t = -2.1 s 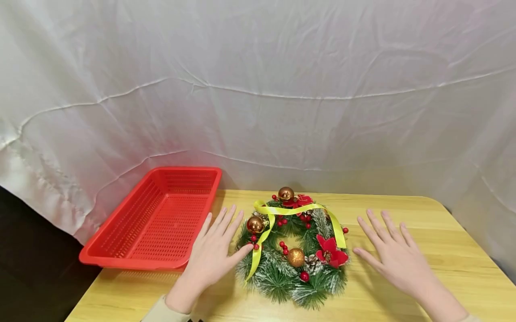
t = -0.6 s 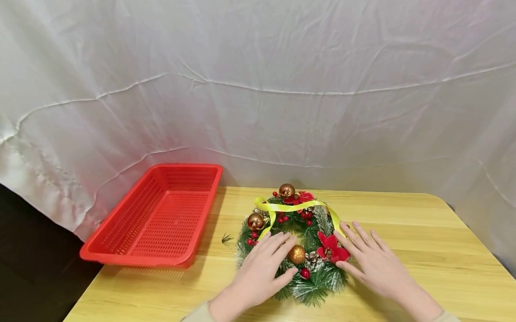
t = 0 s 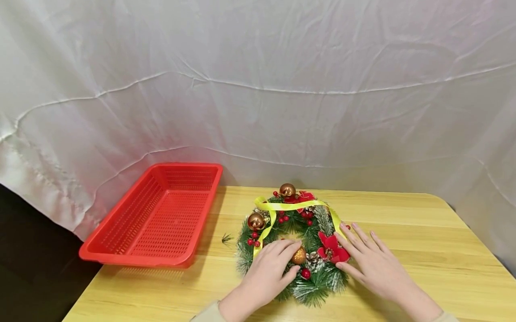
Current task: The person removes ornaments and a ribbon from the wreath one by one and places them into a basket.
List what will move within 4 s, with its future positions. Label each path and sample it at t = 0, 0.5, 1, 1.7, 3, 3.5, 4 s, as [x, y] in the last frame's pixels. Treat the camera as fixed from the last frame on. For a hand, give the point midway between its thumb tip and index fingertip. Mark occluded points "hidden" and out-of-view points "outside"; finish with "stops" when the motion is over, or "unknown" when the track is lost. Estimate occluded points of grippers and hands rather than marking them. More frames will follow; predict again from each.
glittery gold ball ornament: [298, 256] [298, 255] [298, 250] [286, 231] [202, 213] [172, 209] [164, 220]
left hand: [303, 254] [302, 254] [302, 249] [289, 230] [205, 212] [175, 209] [167, 220]

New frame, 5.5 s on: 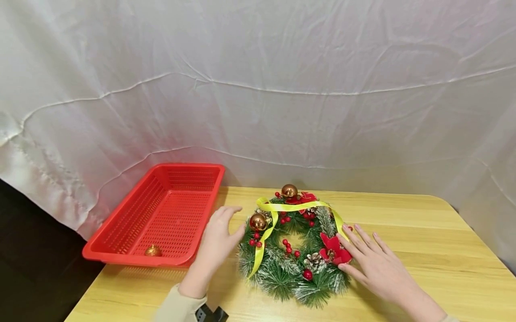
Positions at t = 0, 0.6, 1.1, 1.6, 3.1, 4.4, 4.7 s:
shiny bronze ball ornament: [258, 222] [258, 222] [258, 223] [256, 219] [222, 205] [168, 206] [158, 209]
left hand: [244, 216] [262, 221] [263, 221] [261, 218] [225, 203] [170, 205] [159, 208]

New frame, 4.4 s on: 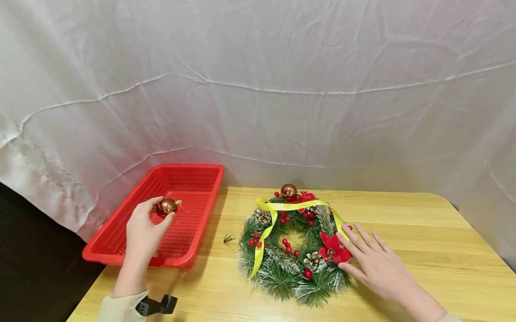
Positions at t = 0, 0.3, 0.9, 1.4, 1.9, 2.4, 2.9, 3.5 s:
shiny bronze ball ornament: [167, 207] [157, 210] [153, 220] [169, 226] stops
left hand: [169, 206] [159, 209] [154, 219] [158, 216] [198, 200] [239, 186] [271, 188] [287, 187]

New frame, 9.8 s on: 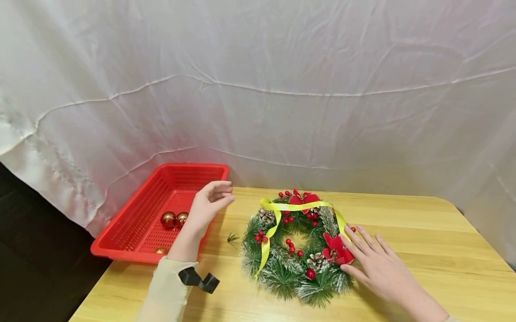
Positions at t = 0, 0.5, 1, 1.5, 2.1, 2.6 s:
left hand: [234, 191] [256, 192] [262, 198] [266, 200] [266, 202] [263, 191]

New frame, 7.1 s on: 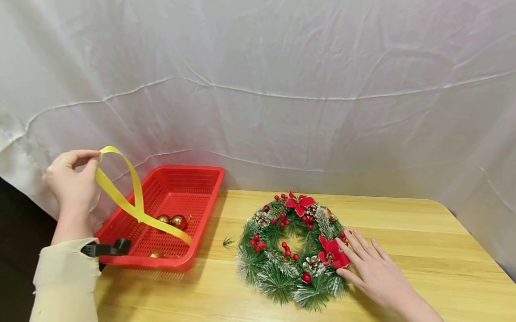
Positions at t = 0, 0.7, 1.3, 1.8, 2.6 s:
yellow ribbon: [129, 207] [162, 232] [171, 241] stops
left hand: [98, 151] [157, 186] [164, 187] [202, 179] [286, 188]

